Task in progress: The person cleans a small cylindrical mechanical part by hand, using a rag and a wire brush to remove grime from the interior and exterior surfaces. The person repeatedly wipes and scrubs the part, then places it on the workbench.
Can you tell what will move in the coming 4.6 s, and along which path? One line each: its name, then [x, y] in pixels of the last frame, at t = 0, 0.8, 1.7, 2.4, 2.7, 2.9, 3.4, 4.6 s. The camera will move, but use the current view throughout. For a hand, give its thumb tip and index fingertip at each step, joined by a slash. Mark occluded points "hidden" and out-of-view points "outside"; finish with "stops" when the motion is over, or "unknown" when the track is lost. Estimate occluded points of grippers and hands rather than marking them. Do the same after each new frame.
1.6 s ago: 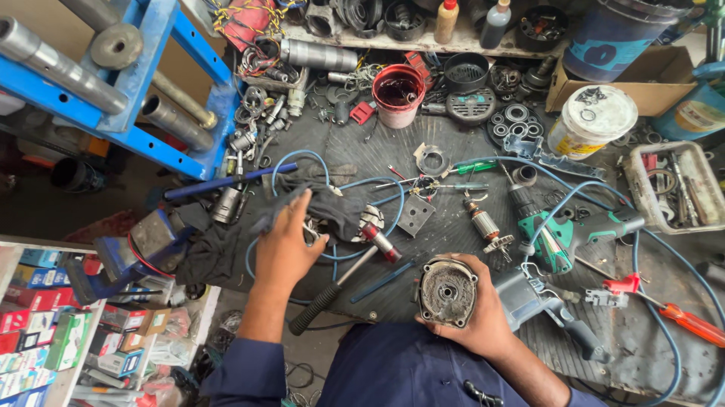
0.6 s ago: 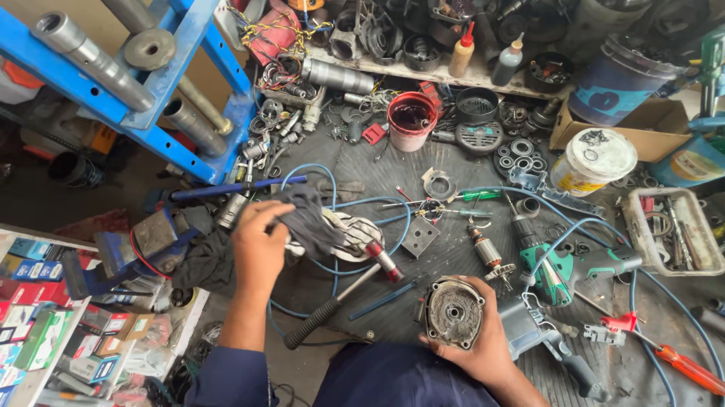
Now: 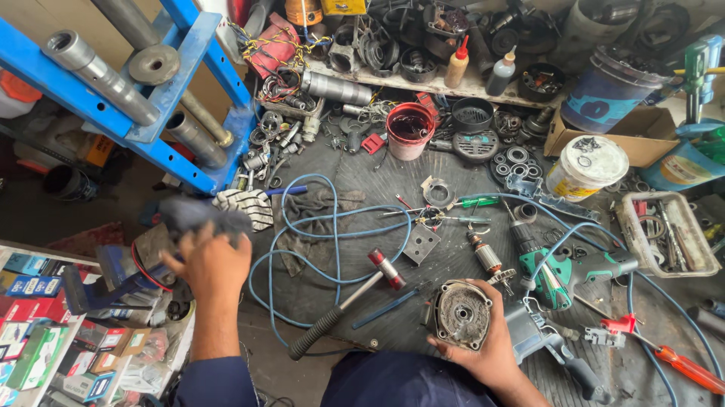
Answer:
round metal gear housing: [461, 313] [463, 309] [492, 314] [475, 311] [475, 308] [474, 310] stops
dark charcoal rag: [204, 217] [238, 232] stops
small yellow-handled screwdriver: hidden hidden [356, 260] [425, 305] [429, 321] [429, 329] [440, 342] [432, 328]
left hand: [242, 235]/[231, 230] [244, 164]/[238, 164] [367, 271]/[368, 254] [432, 312]/[430, 296] [440, 328]/[440, 307] [442, 333]/[446, 312] [443, 343]/[452, 320] [437, 339]/[442, 318]
right hand: [434, 346]/[468, 283] [430, 339]/[475, 273] [457, 336]/[507, 289] [445, 339]/[501, 274] [445, 335]/[494, 275] [445, 335]/[495, 276] [448, 342]/[492, 278] [447, 341]/[493, 280]

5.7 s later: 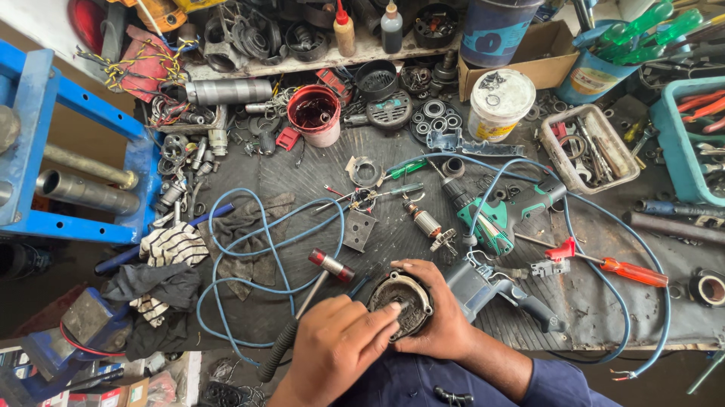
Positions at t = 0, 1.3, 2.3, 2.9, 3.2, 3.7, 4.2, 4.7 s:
small yellow-handled screwdriver: [392, 313] [382, 312] hidden [382, 293] [385, 291] [383, 299] [365, 280] [378, 281]
left hand: [392, 325]/[391, 305] [387, 326]/[383, 306] [393, 319]/[391, 297] [381, 305]/[376, 286] [385, 305]/[379, 285] [387, 310]/[388, 288] [380, 294]/[375, 274] [365, 301]/[368, 286]

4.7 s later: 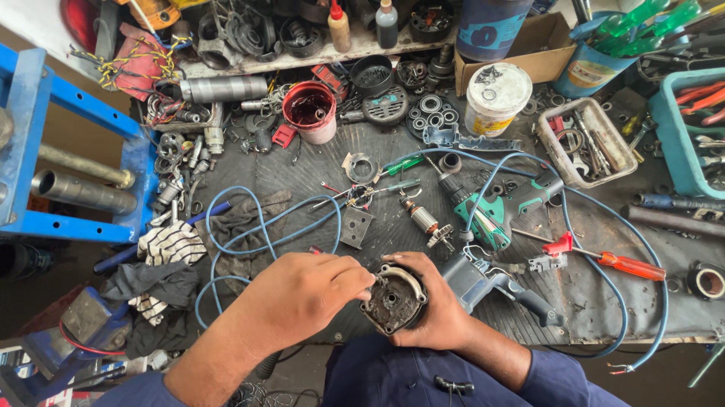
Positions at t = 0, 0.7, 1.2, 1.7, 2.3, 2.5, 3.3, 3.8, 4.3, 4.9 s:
round metal gear housing: [395, 298] [399, 291] [413, 311] [394, 302] [395, 299] [394, 300] [397, 301] stops
small yellow-handled screwdriver: [372, 278] [378, 274] hidden hidden hidden hidden hidden hidden [353, 294] hidden
left hand: [359, 298]/[362, 283] [350, 294]/[373, 278] [403, 295]/[396, 288] [361, 293]/[357, 289] [356, 313]/[349, 306] [355, 315]/[347, 311] [362, 310]/[364, 287] [364, 308]/[367, 285] [356, 306]/[374, 286] [384, 322]/[395, 297]

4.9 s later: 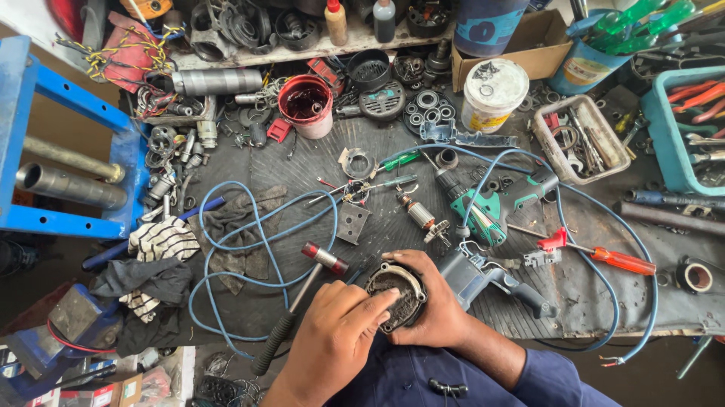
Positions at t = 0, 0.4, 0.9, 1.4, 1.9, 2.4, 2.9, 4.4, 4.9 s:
round metal gear housing: [398, 296] [396, 290] [395, 292] [394, 277] [399, 270] [401, 275] [404, 276] [400, 282] [398, 286]
small yellow-handled screwdriver: hidden hidden hidden hidden [368, 291] [369, 294] hidden [359, 312] [372, 312]
left hand: [384, 317]/[394, 292] [373, 326]/[387, 304] [369, 327]/[393, 308] [361, 321]/[386, 302] [357, 315]/[360, 289] [366, 324]/[366, 298] [373, 331]/[376, 305] [369, 300]/[367, 278] [388, 301]/[384, 282]
right hand: [386, 331]/[396, 256] [388, 325]/[400, 251] [386, 328]/[400, 254] [381, 316]/[409, 243] [387, 297]/[416, 250] [387, 300]/[423, 259] [387, 303]/[425, 261] [382, 309]/[419, 263] [378, 311]/[416, 266]

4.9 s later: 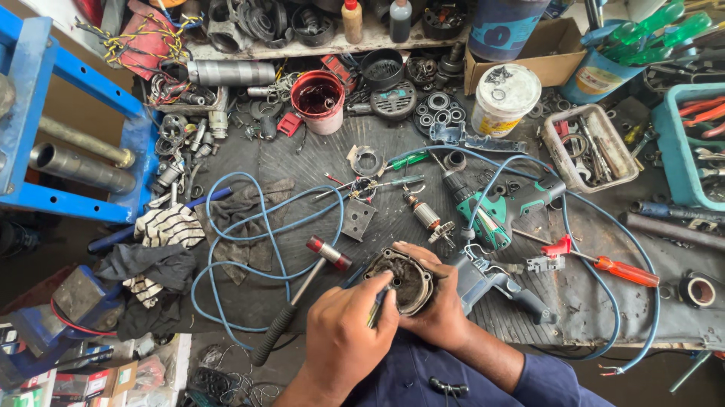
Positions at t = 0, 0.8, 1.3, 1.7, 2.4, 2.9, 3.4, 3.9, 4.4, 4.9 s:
small yellow-handled screwdriver: [377, 305] [380, 296] [397, 312] [387, 314] [384, 319] [383, 317] [364, 315] [368, 311] [383, 306] [370, 319]
left hand: [394, 295]/[390, 276] [392, 290]/[384, 272] [409, 307]/[404, 289] [399, 304]/[394, 284] [395, 309]/[391, 291] [393, 312]/[391, 292] [382, 313]/[380, 293] [386, 310]/[376, 284] [386, 314]/[379, 297] [368, 331]/[365, 310]

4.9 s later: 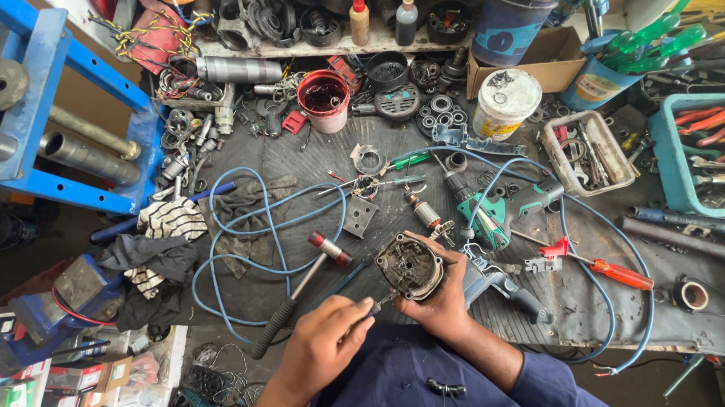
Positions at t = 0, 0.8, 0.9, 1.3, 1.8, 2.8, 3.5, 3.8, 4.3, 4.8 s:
dark charcoal rag: [149, 254] [149, 254] [149, 254] [133, 255] [138, 254] hidden hidden hidden [181, 280] [181, 280]
white rag with black stripes: [172, 218] [172, 218] [172, 218] [172, 218] [172, 218] [172, 218] [142, 274] [136, 271] [116, 262] [116, 262]
small yellow-handled screwdriver: [372, 310] [364, 303] [342, 281] hidden hidden [167, 306] [182, 205] [139, 199] hidden hidden
grey-brown greasy rag: [247, 206] [247, 206] [247, 206] [247, 206] [247, 206] [247, 206] [247, 206] [190, 212] [163, 187] [201, 208]
left hand: [370, 322]/[367, 301] [365, 314]/[356, 304] [342, 306]/[333, 291] [183, 262]/[156, 250] [162, 271]/[130, 245] [156, 326]/[171, 297] [206, 228]/[196, 220] [153, 204]/[138, 198] [93, 177]/[88, 151] [146, 183]/[139, 177]
right hand: [393, 293]/[431, 251] [389, 292]/[427, 253] [395, 288]/[434, 246] [397, 290]/[437, 247] [401, 288]/[443, 248] [397, 279]/[445, 249] [396, 287]/[436, 243] [398, 290]/[435, 244] [403, 292]/[435, 244] [397, 297]/[426, 247]

